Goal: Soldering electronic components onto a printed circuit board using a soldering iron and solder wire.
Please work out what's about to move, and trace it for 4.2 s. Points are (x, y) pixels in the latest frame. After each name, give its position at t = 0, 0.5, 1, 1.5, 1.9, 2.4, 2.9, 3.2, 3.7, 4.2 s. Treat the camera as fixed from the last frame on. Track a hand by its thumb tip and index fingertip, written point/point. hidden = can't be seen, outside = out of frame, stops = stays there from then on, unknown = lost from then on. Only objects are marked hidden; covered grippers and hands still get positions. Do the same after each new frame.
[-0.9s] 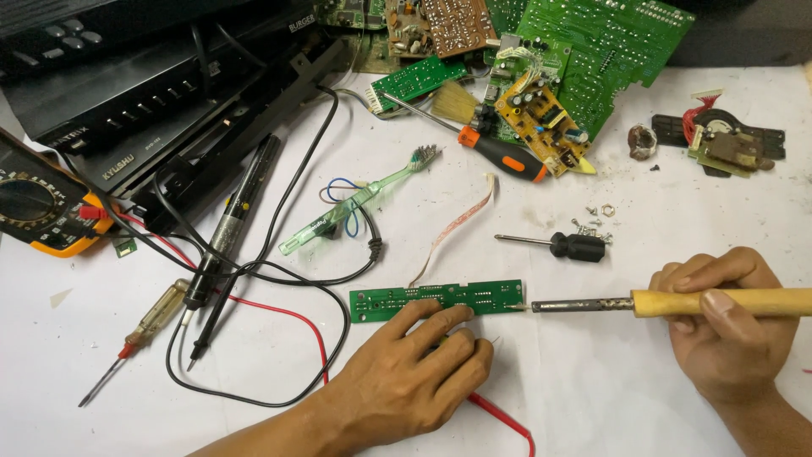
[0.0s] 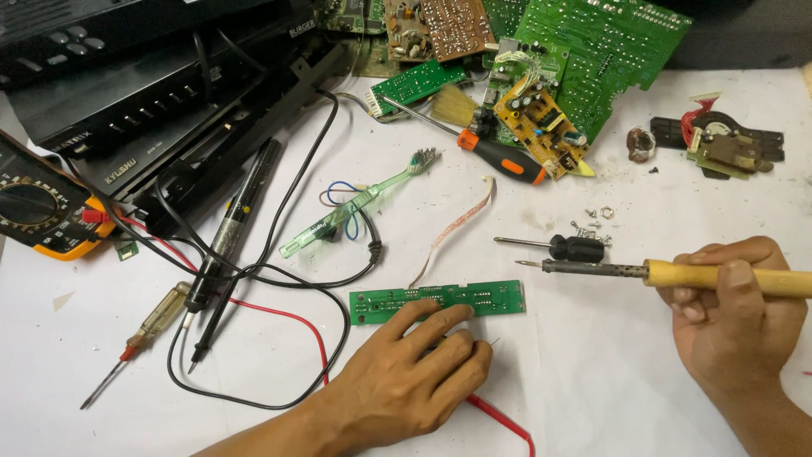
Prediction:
soldering iron with wooden handle: (672, 274) (671, 271) (680, 274) (691, 275) (674, 288) (659, 268) (633, 265) (657, 268) (647, 280) (648, 275)
blue spool of solder wire: hidden (377, 324) (339, 277) (331, 273) (331, 275) (340, 295) (332, 295) (345, 294) (375, 328) (369, 331)
left hand: (472, 351)/(477, 355) (409, 283)/(404, 280) (369, 252)/(364, 243) (363, 253)/(351, 232) (357, 256)/(345, 249) (373, 260)/(374, 265) (375, 262)/(379, 259) (387, 269)/(382, 252) (403, 300)/(403, 293) (407, 302)/(406, 286)
right hand: (732, 258)/(709, 273) (733, 254)/(708, 269) (743, 261)/(710, 273) (762, 258)/(727, 269) (735, 281)/(709, 287) (722, 267)/(692, 273) (693, 250)/(668, 261) (721, 259)/(692, 266) (710, 276)/(692, 276) (716, 266)/(687, 274)

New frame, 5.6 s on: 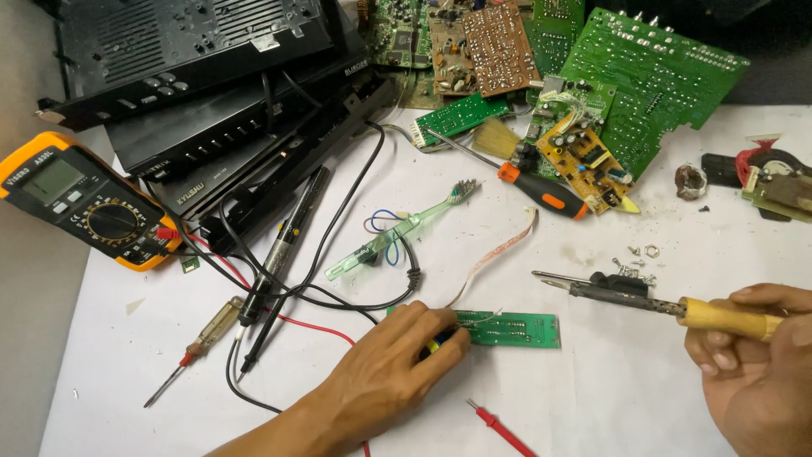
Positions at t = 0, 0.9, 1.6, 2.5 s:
soldering iron with wooden handle: (702, 315) (683, 314) (674, 329) (678, 334)
blue spool of solder wire: (434, 345) (415, 350) hidden hidden
long narrow green circuit board: (480, 328) (480, 308) stops
left hand: (443, 337)/(463, 336) (442, 323)/(446, 311) (439, 318)/(452, 311) (439, 316)/(450, 313)
right hand: (793, 313)/(742, 304) (747, 330)/(723, 308) (726, 338)/(705, 325) (733, 336)/(707, 331)

